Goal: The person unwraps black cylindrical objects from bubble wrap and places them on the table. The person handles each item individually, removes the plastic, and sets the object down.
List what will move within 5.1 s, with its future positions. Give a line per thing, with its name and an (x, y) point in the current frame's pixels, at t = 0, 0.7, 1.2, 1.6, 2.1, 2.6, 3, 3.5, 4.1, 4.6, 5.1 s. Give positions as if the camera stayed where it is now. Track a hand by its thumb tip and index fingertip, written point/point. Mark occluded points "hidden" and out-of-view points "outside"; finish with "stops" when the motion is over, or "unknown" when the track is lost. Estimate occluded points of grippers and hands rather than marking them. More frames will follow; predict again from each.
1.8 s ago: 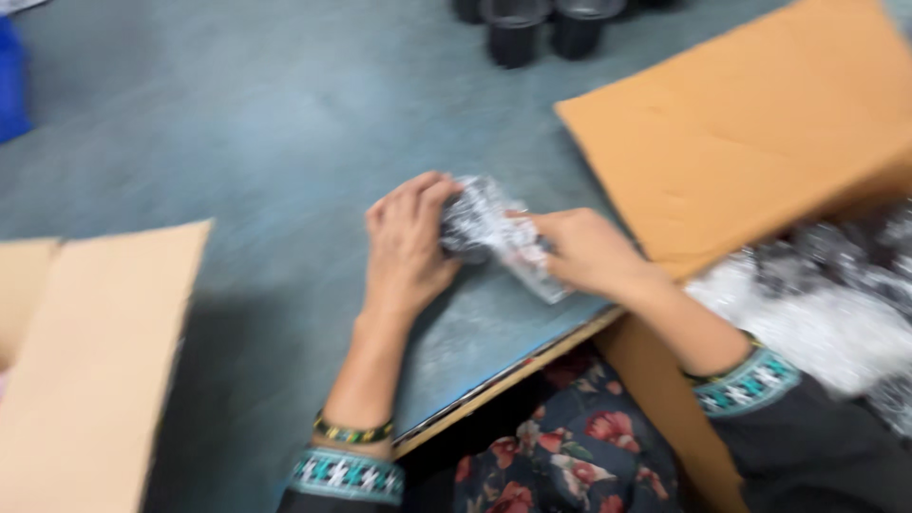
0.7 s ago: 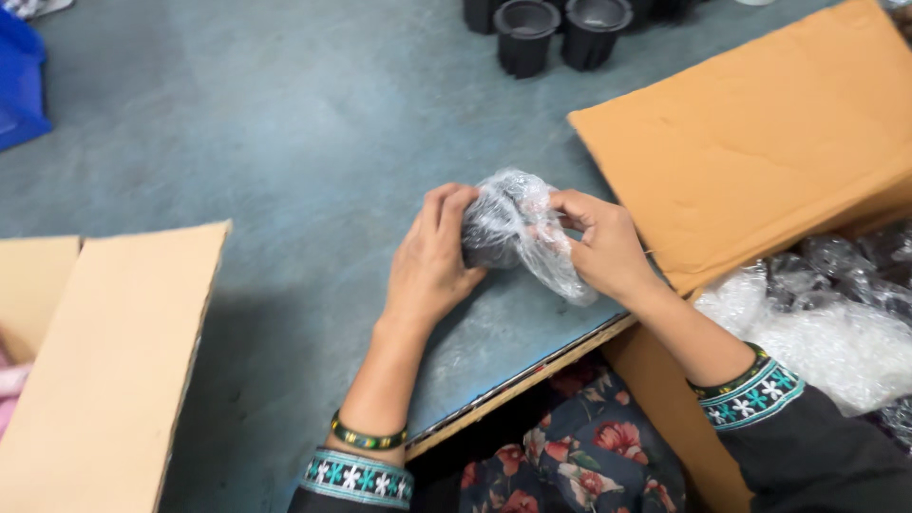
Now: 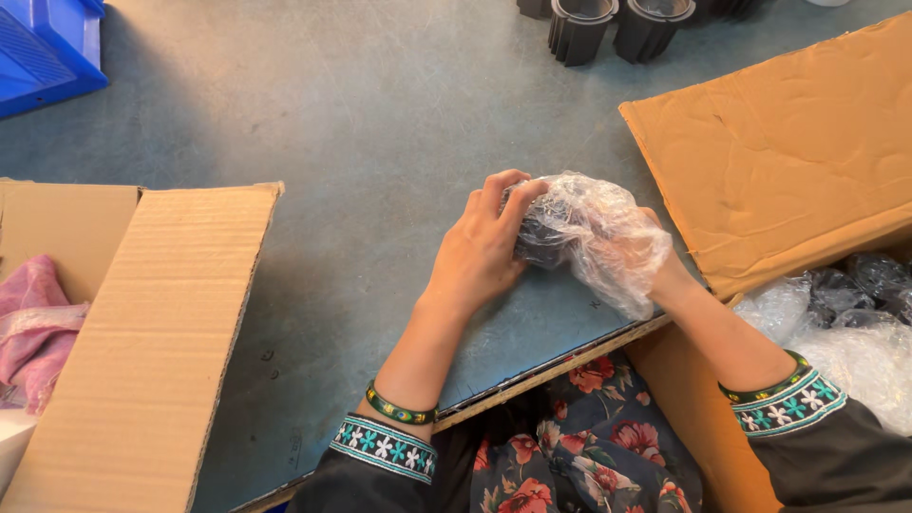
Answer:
black ribbed cylindrical cup: (544, 232) (560, 236) (549, 216) (549, 217) (575, 219) (562, 142) (570, 59) (573, 31) stops
clear plastic bag: (591, 239) (605, 237) (593, 233) (590, 230) (426, 189) (408, 165) (421, 158) (449, 164) (478, 218) (508, 284) (513, 287)
left hand: (525, 257)/(541, 186) (540, 216)/(512, 164) (512, 190)/(507, 160) (511, 188)/(509, 193) (318, 174)/(338, 165) (324, 152)/(305, 152) (332, 145)/(320, 146) (375, 140)/(365, 141) (405, 169)/(392, 160) (442, 198)/(455, 186) (451, 201)/(463, 187)
right hand: (579, 224)/(563, 203) (600, 206)/(579, 186) (584, 213)/(561, 178) (586, 221)/(566, 185) (611, 204)/(595, 198) (564, 166)/(560, 146) (571, 78)/(569, 59) (576, 38)/(575, 27) (772, 169)/(801, 140) (802, 317)/(842, 286) (787, 296)/(816, 252)

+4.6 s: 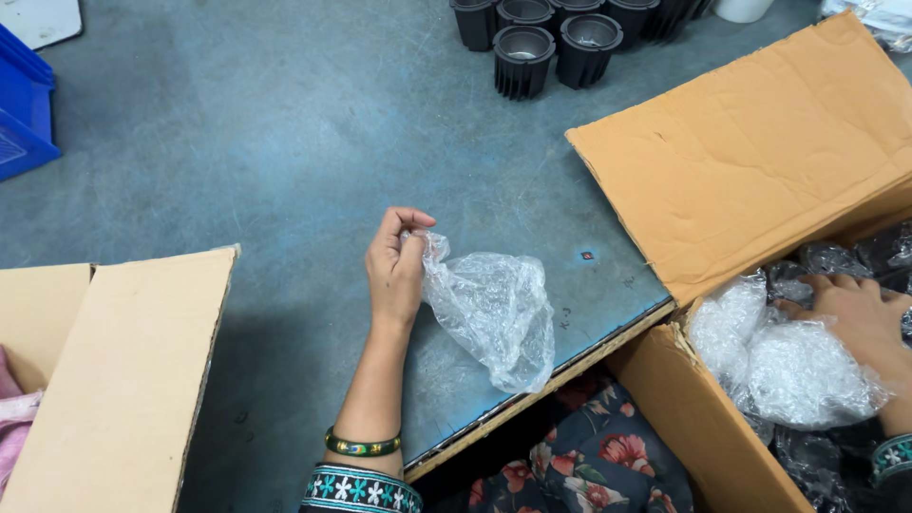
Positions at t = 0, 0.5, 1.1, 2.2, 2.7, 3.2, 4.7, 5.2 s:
clear plastic bag: (489, 313) (494, 317) (508, 317) (517, 324) (520, 324) (519, 322) hidden hidden
black ribbed cylindrical cup: hidden hidden hidden (821, 280) (784, 260) (723, 229) (537, 248) (525, 258)
clear plastic bag: hidden hidden hidden (825, 277) (802, 251) (762, 209) (505, 272) (496, 283)
left hand: (415, 236)/(427, 223) (424, 239)/(434, 224) (469, 229)/(461, 228) (480, 234)/(473, 233) (484, 235)/(474, 236) (494, 243)/(475, 229) (404, 379)/(388, 368) (398, 377)/(384, 366)
right hand: (775, 312)/(807, 278) (759, 292)/(779, 246) (782, 294)/(790, 272) (840, 242)/(841, 236) unknown

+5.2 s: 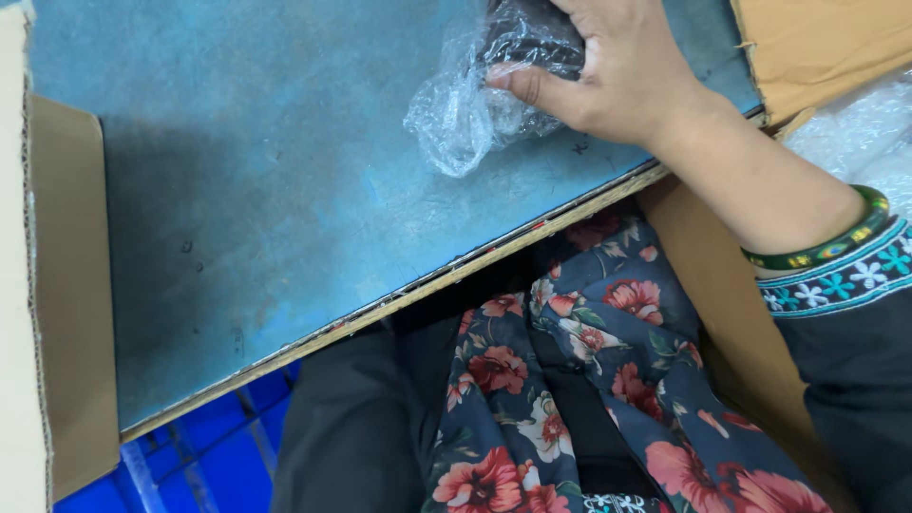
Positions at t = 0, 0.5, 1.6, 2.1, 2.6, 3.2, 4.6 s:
clear plastic bag: hidden (503, 357) (424, 267) stops
black ribbed cylindrical cup: (534, 50) hidden (513, 55) (521, 49) (511, 54) (529, 57) outside
clear plastic bag: (484, 88) hidden outside outside (559, 22) (572, 31) outside
left hand: (387, 204)/(374, 190) (530, 282)/(534, 258) (520, 132)/outside (527, 131)/outside (514, 134)/outside (525, 132)/outside (491, 37)/outside

